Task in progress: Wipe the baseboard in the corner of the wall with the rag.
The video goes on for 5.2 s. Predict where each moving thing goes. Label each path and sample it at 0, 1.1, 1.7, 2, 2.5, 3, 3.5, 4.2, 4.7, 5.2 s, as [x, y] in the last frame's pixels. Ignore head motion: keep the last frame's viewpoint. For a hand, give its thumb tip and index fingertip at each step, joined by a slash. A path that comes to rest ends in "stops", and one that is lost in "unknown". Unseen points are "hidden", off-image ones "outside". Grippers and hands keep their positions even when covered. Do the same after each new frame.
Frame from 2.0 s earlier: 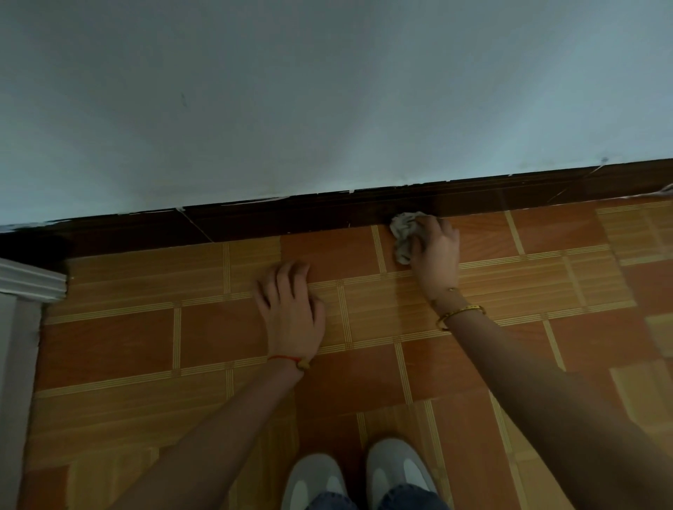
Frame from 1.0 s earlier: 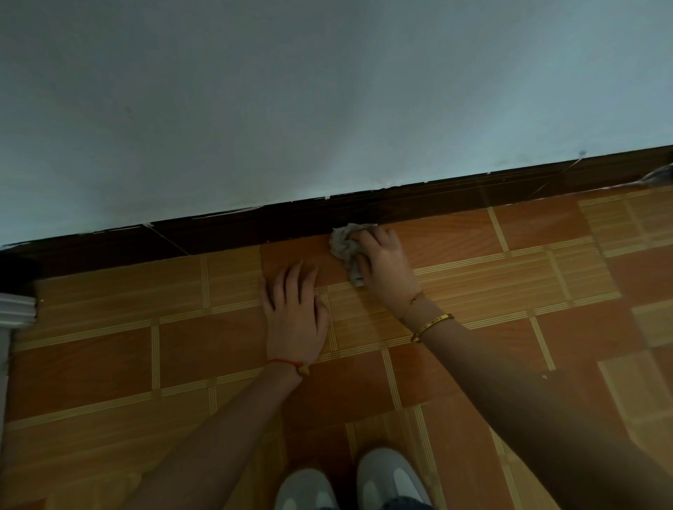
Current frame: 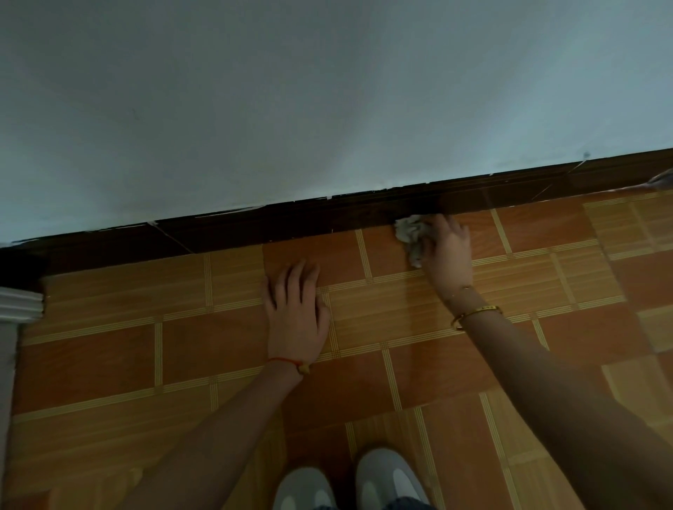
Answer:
crumpled gray rag: [412, 236] [422, 200] [422, 203] [335, 225] [387, 222] [418, 204] [398, 204] [390, 233] [384, 240] [378, 244]
right hand: [432, 243]/[429, 222] [420, 206]/[442, 195] [420, 211]/[441, 198] [346, 236]/[354, 217] [391, 233]/[405, 216] [419, 213]/[439, 198] [402, 213]/[417, 195] [411, 243]/[402, 221] [406, 246]/[397, 225] [396, 250]/[386, 233]

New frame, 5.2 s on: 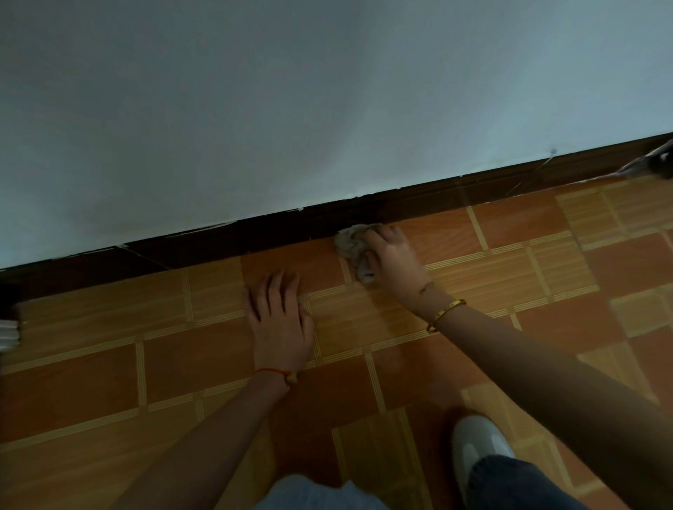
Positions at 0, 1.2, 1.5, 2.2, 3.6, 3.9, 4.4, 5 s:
crumpled gray rag: [355, 248] [390, 242] [420, 234] [422, 225] [460, 198] [379, 213] [388, 209] [449, 202]
left hand: [300, 308]/[291, 280] [347, 299]/[333, 272] [352, 290]/[338, 267] stops
right hand: [374, 253]/[363, 237] [407, 254]/[397, 229] [436, 248]/[429, 220] [434, 232]/[435, 212] [455, 205]/[478, 190] [385, 228]/[398, 205] [395, 225]/[407, 199] [449, 211]/[465, 192]

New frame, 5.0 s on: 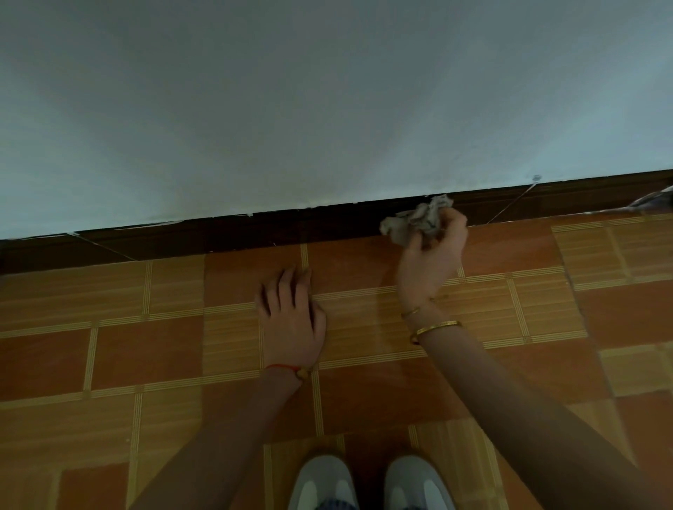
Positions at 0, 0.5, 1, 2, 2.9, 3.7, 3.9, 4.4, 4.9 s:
crumpled gray rag: [417, 221] [385, 243] [371, 249] [423, 245] [432, 245] [431, 248] [484, 241] [477, 244] [460, 216]
left hand: [312, 302]/[303, 274] [311, 302]/[302, 274] [311, 303]/[303, 273] [311, 302]/[303, 274] [371, 289]/[365, 264] [372, 289]/[365, 263] [373, 288]/[366, 263] [393, 289]/[376, 265] [391, 289]/[375, 264]
right hand: [418, 230]/[435, 211] [398, 254]/[392, 229] [392, 264]/[382, 240] [436, 256]/[436, 232] [448, 260]/[444, 232] [449, 261]/[439, 238] [499, 254]/[497, 229] [497, 248]/[490, 228] [463, 230]/[483, 209]

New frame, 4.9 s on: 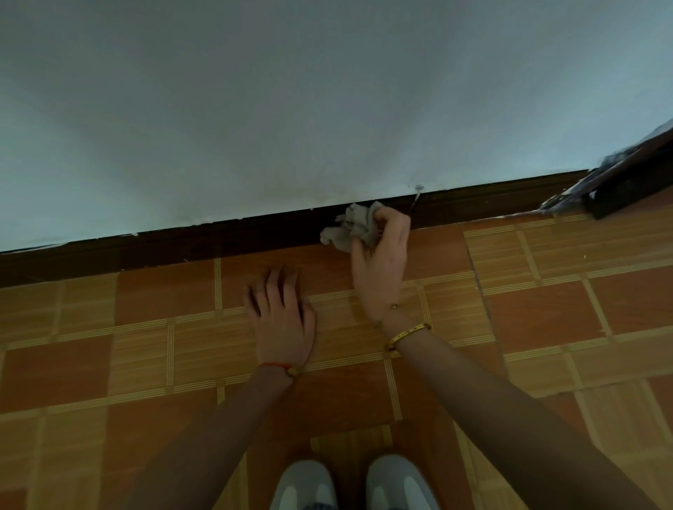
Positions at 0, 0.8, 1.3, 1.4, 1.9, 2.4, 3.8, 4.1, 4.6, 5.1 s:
crumpled gray rag: [353, 226] [415, 217] [328, 233] [375, 224] [344, 245] [330, 233] [305, 239] [403, 222] [356, 234] [323, 238]
right hand: [359, 239]/[373, 218] [416, 223]/[436, 205] [345, 246]/[340, 218] [385, 237]/[393, 213] [360, 257]/[354, 234] [345, 246]/[345, 222] [324, 255]/[314, 232] [404, 235]/[417, 218] [368, 248]/[368, 227] [338, 252]/[336, 231]

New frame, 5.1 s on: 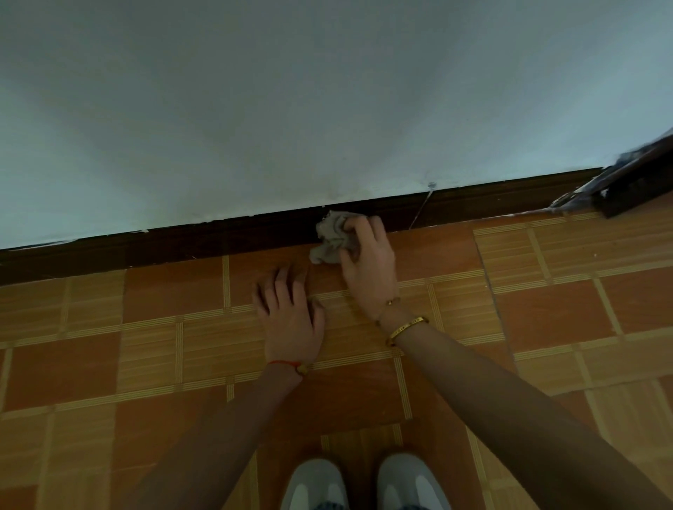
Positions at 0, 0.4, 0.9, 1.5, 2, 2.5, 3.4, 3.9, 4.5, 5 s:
crumpled gray rag: [333, 236] [416, 208] [362, 248] [384, 250] [413, 245] [465, 237] [443, 243] [525, 229] [445, 207] [450, 214]
left hand: [312, 300]/[299, 274] [312, 299]/[300, 273] [312, 300]/[299, 273] [343, 290]/[337, 261] [375, 285]/[371, 258] [375, 285]/[369, 259] [396, 291]/[384, 260] [404, 285]/[388, 259] stops
right hand: [348, 250]/[347, 228] [421, 219]/[434, 205] [386, 263]/[375, 239] [402, 266]/[393, 242] [425, 252]/[423, 235] [484, 242]/[480, 224] [460, 262]/[450, 238] [543, 240]/[544, 217] [454, 223]/[467, 194] [457, 229]/[468, 197]

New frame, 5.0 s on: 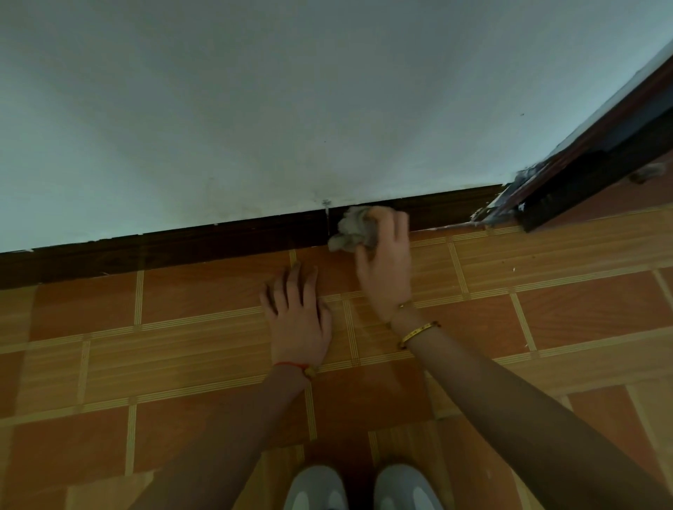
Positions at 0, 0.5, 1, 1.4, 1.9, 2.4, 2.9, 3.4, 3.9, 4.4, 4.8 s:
crumpled gray rag: [354, 229] [399, 218] [432, 214] [360, 230] [378, 226] [305, 236] [343, 227] [378, 226] [363, 244] [359, 252] [330, 258]
right hand: [365, 244]/[368, 213] [404, 233]/[415, 205] [437, 228]/[452, 201] [372, 241]/[373, 211] [392, 240]/[395, 212] [322, 249]/[318, 218] [350, 243]/[354, 212] [386, 240]/[398, 214] [376, 256]/[371, 231] [381, 264]/[369, 240] [349, 270]/[336, 248]

